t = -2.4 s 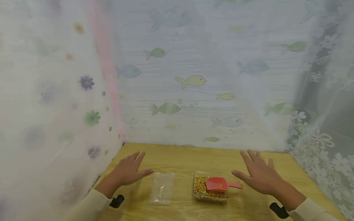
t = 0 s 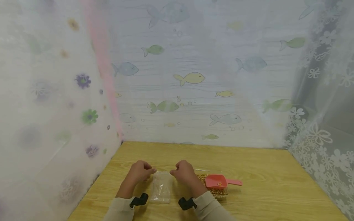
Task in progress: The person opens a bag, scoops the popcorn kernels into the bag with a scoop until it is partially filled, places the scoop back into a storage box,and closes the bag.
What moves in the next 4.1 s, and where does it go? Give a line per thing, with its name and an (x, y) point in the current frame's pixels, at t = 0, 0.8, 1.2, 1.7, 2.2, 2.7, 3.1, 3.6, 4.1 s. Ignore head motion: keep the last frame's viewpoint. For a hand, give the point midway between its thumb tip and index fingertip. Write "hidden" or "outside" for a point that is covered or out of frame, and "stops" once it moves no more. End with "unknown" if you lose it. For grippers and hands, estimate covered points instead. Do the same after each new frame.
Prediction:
clear plastic zip bag: (161, 187) (161, 187) (161, 186) (161, 184) (164, 182) (167, 179) (172, 179) (175, 183) (177, 186)
left hand: (153, 169) (154, 172) (152, 169) (152, 167) (155, 163) (158, 160) (164, 158) (173, 162) (176, 165)
right hand: (172, 168) (169, 175) (169, 170) (171, 167) (172, 163) (177, 161) (182, 163) (186, 174) (185, 178)

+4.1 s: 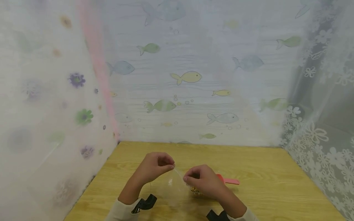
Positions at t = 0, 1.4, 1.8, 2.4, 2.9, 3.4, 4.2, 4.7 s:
clear plastic zip bag: (174, 186) (180, 189) (180, 188) (180, 190) stops
left hand: (173, 165) (180, 174) (179, 174) (180, 175) stops

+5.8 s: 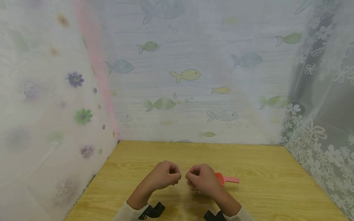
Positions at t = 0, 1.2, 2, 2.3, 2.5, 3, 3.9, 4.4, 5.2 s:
clear plastic zip bag: (183, 189) (183, 187) (186, 184) (186, 182) (185, 181) (182, 181) (182, 182) (183, 183) (181, 186)
left hand: (178, 178) (171, 178) (188, 174) (185, 171) (185, 169) (186, 172) (179, 169) (182, 166) (184, 169)
right hand: (185, 176) (193, 175) (194, 174) (193, 172) (192, 172) (193, 172) (196, 171) (195, 170) (185, 170)

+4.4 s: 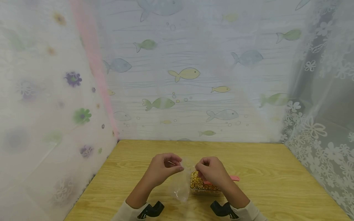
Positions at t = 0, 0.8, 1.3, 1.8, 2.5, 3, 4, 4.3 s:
clear plastic zip bag: (183, 182) (180, 184) (182, 181) (182, 181) (178, 180) (175, 182) stops
red plastic scoop: (233, 178) (233, 178) (233, 178) (233, 178) (233, 178) (233, 178) (216, 171) (216, 175)
left hand: (181, 165) (184, 168) (186, 173) (187, 170) (181, 172) (178, 171) stops
right hand: (195, 168) (185, 168) (187, 166) (187, 169) (207, 163) (221, 168) (227, 175) (227, 174)

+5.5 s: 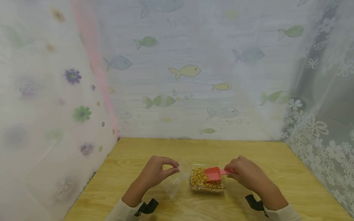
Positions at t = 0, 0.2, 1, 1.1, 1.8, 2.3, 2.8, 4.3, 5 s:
clear plastic zip bag: (175, 180) (175, 180) (176, 181) (176, 181) (176, 182) (177, 183) stops
red plastic scoop: (214, 174) (212, 175) (211, 178) (213, 178) (214, 174) (213, 172) (205, 171) (195, 173) (194, 172)
right hand: (224, 174) (221, 175) (217, 175) (219, 175) (224, 171) (223, 170) (216, 168) (204, 165) (201, 163)

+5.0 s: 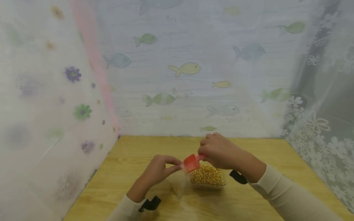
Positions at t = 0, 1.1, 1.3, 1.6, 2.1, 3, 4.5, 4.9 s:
clear plastic zip bag: (179, 180) (176, 172) (176, 172) (174, 172) (175, 171) (175, 171) (177, 173) (177, 173)
red plastic scoop: (192, 163) (191, 156) (194, 157) (197, 158) (205, 163) (217, 166) (209, 171) (207, 171)
left hand: (181, 168) (175, 161) (175, 160) (174, 161) (175, 161) (174, 161) (175, 164) (175, 164)
right hand: (201, 160) (202, 155) (205, 157) (209, 160) (216, 163) (226, 164) (219, 174) (217, 174)

